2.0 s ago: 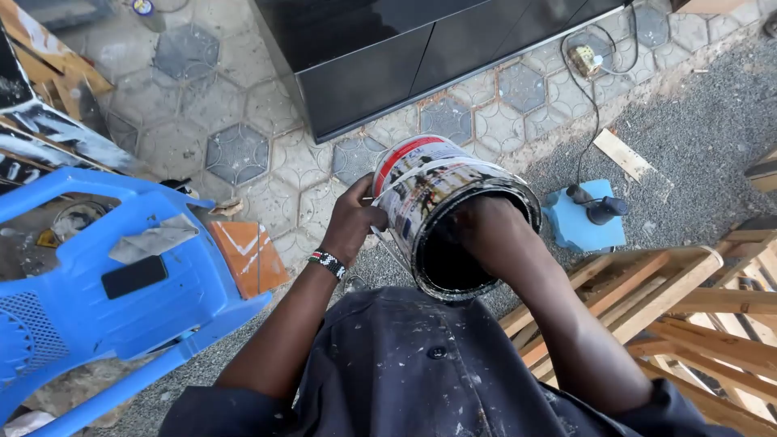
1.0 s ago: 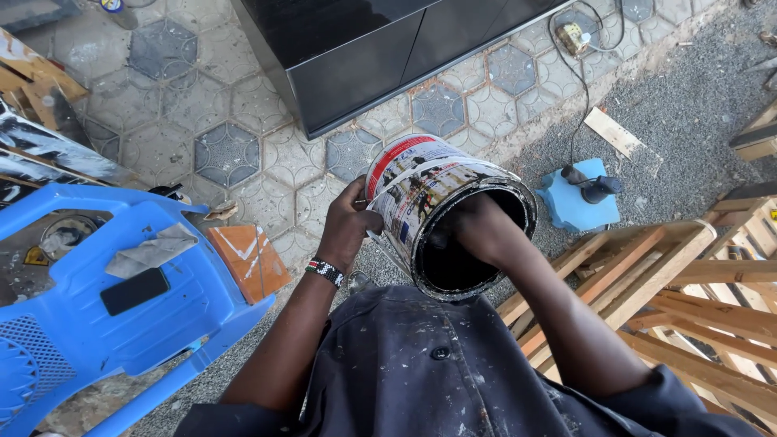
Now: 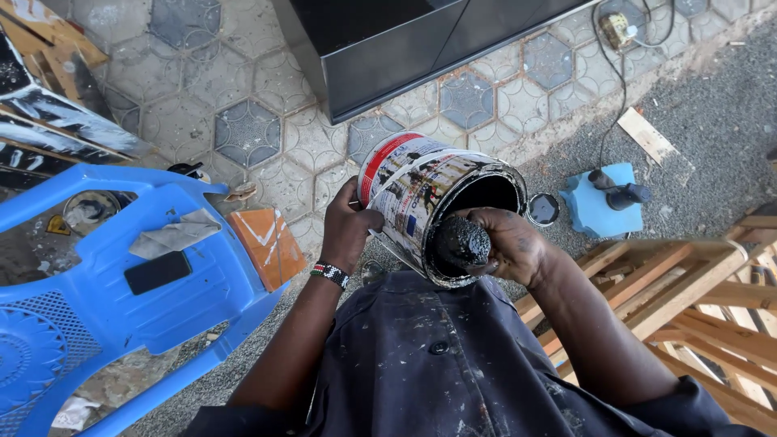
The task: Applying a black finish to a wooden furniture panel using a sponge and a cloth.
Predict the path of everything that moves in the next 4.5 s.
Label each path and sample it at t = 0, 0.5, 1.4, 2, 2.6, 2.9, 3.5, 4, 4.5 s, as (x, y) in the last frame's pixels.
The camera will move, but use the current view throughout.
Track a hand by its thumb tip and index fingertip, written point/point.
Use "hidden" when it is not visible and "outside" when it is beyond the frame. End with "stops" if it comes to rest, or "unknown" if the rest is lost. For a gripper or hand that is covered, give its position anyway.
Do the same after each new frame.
white paint can with red stripe: (438, 206) (388, 126) outside outside outside outside outside outside outside
black-soaked sponge pad: (463, 243) (428, 142) outside outside (328, 7) outside outside outside outside
left hand: (377, 223)/(372, 182) (338, 146)/(326, 117) outside outside outside outside outside outside outside
right hand: (467, 230)/(454, 217) (421, 125)/(418, 125) outside outside (323, 19)/(327, 7) outside outside/(283, 4) outside outside

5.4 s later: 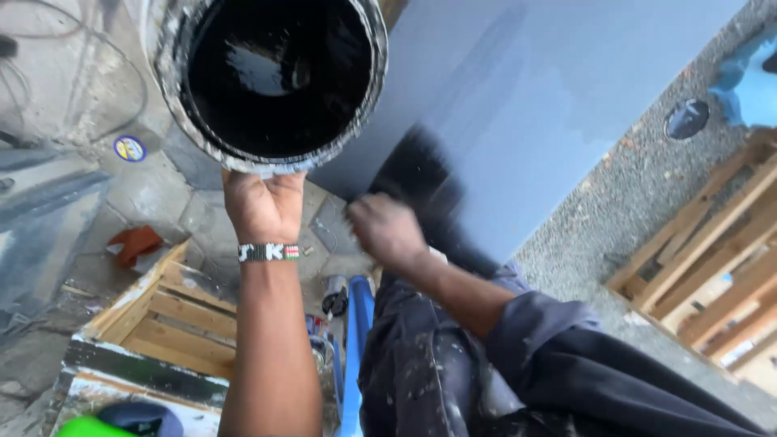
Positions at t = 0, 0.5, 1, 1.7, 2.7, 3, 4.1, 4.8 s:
white paint can with red stripe: (265, 75) (266, 86) (299, 80) (336, 125) (511, 265) (504, 256) (493, 212) (426, 104)
black-soaked sponge pad: (357, 206) (361, 191) (400, 212) (475, 251) hidden hidden (505, 262) (642, 138)
left hand: (240, 137)/(240, 117) (252, 151)/(241, 124) (287, 168)/(261, 131) (323, 242)/(276, 188) (426, 335)/(391, 260) (422, 327)/(383, 255) (439, 299)/(381, 220) (409, 228)/(344, 177)
right hand: (355, 215)/(359, 214) (375, 184)/(374, 180) unknown

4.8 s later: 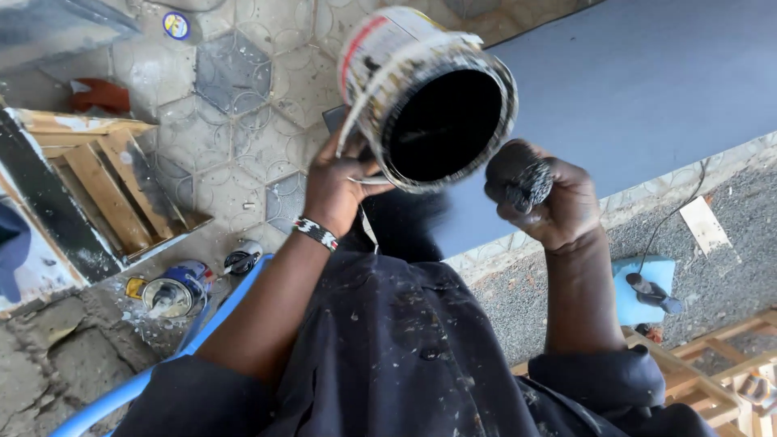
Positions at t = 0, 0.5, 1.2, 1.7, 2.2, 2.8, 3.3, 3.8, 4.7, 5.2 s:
white paint can with red stripe: (427, 100) (341, 41) (332, 36) (342, 29) (351, 30) (337, 32) (326, 24) (333, 20) (363, 30) (378, 17)
black-soaked sponge pad: (520, 177) (422, 119) (489, 106) (378, 160) (317, 157) (313, 151) (399, 111) (418, 117) (453, 126) (488, 101)
left hand: (371, 166)/(353, 110) (286, 92)/(268, 30) (269, 73)/(261, 17) (281, 66)/(276, 22) (290, 63)/(289, 25) (286, 67)/(288, 28) (278, 72)/(276, 34) (285, 66)/(271, 44) (307, 88)/(313, 56) (322, 78)/(330, 49)
right hand: (530, 166)/(511, 154) (425, 117)/(428, 113) (489, 110)/(488, 106) (386, 162)/(386, 163) (329, 168)/(333, 168) (326, 157)/(327, 157) (408, 116)/(406, 118) (492, 81)/(487, 82) (448, 130)/(449, 133) (472, 104)/(469, 112)

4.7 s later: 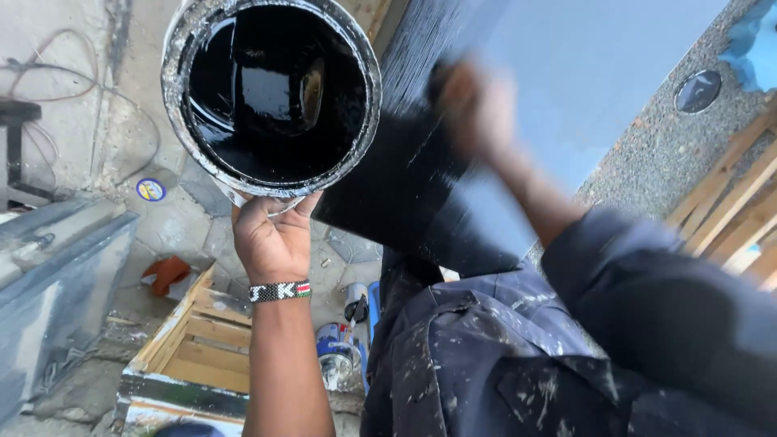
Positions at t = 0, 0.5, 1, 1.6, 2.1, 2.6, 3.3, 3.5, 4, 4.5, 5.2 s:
white paint can with red stripe: (272, 95) (273, 72) (226, 98) (303, 239) (666, 313) (767, 382) (770, 399) (770, 399) (753, 389) outside outside
black-soaked sponge pad: (446, 83) (466, 24) (457, 133) (447, 239) outside (772, 424) (745, 398) (738, 391) (721, 375) (743, 389) outside
left hand: (279, 206)/(256, 168) (282, 192)/(262, 154) (240, 213)/(210, 181) (311, 335)/(264, 294) (582, 370)/(571, 296) (653, 416)/(657, 346) (644, 436)/(653, 369) (645, 436)/(653, 369) (638, 430)/(650, 366) (669, 434)/(681, 365) (690, 374)/(697, 300)
right hand: (444, 91)/(447, 94) (450, 46)/(453, 56) (349, 149)/(357, 146) (456, 263)/(452, 234) outside outside (713, 303)/(693, 275) (687, 283)/(673, 261) (752, 372)/(745, 357) outside/(773, 376) outside

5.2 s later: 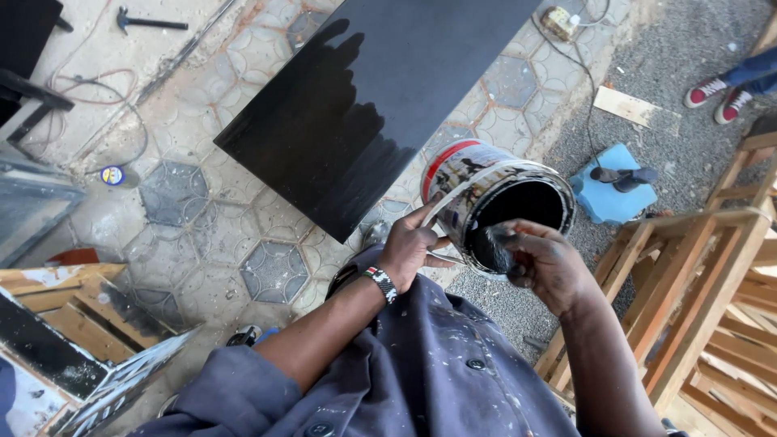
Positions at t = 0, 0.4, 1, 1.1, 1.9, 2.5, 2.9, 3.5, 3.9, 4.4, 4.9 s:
white paint can with red stripe: (495, 206) (503, 150) (566, 88) (567, 86) (529, 92) (545, 81) (531, 84) (525, 88) (512, 87) (515, 87) (532, 75)
black-soaked sponge pad: (492, 249) (499, 188) (515, 165) (516, 162) (536, 134) (537, 122) (538, 115) (540, 123) (519, 119) (529, 109) (542, 110)
left hand: (434, 244)/(440, 196) (442, 188)/(450, 145) (503, 136)/(501, 91) (506, 135)/(501, 90) (497, 154)/(472, 112) (502, 147)/(483, 100) (495, 144)/(474, 103) (498, 145)/(468, 108) (496, 147)/(461, 111) (494, 146)/(463, 112) (504, 132)/(473, 94)
right hand: (506, 242)/(497, 228) (511, 192)/(505, 182) (543, 118)/(538, 113) (542, 114)/(537, 111) (543, 116)/(525, 112) (517, 115)/(508, 114) (551, 99)/(533, 95) (551, 109)/(535, 107) (533, 118)/(524, 109) (548, 102)/(537, 100) (554, 98)/(541, 95)

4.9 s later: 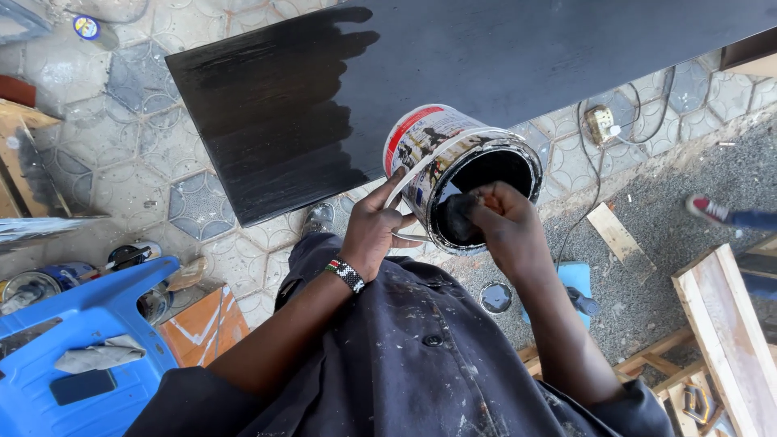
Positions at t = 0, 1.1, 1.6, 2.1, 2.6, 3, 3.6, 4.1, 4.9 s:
white paint can with red stripe: (461, 178) (469, 181) (461, 183) (414, 189) (415, 203) (416, 207) (384, 181) (345, 86) (379, 81)
black-soaked sponge pad: (460, 216) (470, 224) (468, 232) (467, 210) (450, 180) (458, 182) (494, 148) (423, 156) (356, 187)
left hand: (402, 219)/(402, 162) (408, 221)/(412, 166) (413, 219)/(411, 168) (359, 201)/(364, 171) (356, 183)/(364, 172) (365, 203)/(363, 197) (332, 180)/(328, 171) (299, 122)/(291, 83) (335, 78)/(341, 61)
right hand: (474, 212)/(468, 200) (488, 215)/(485, 203) (472, 217)/(463, 207) (476, 200)/(455, 182) (455, 173)/(445, 156) (463, 177)/(453, 159) (508, 151)/(498, 133) (426, 154)/(428, 152) (364, 194)/(360, 188)

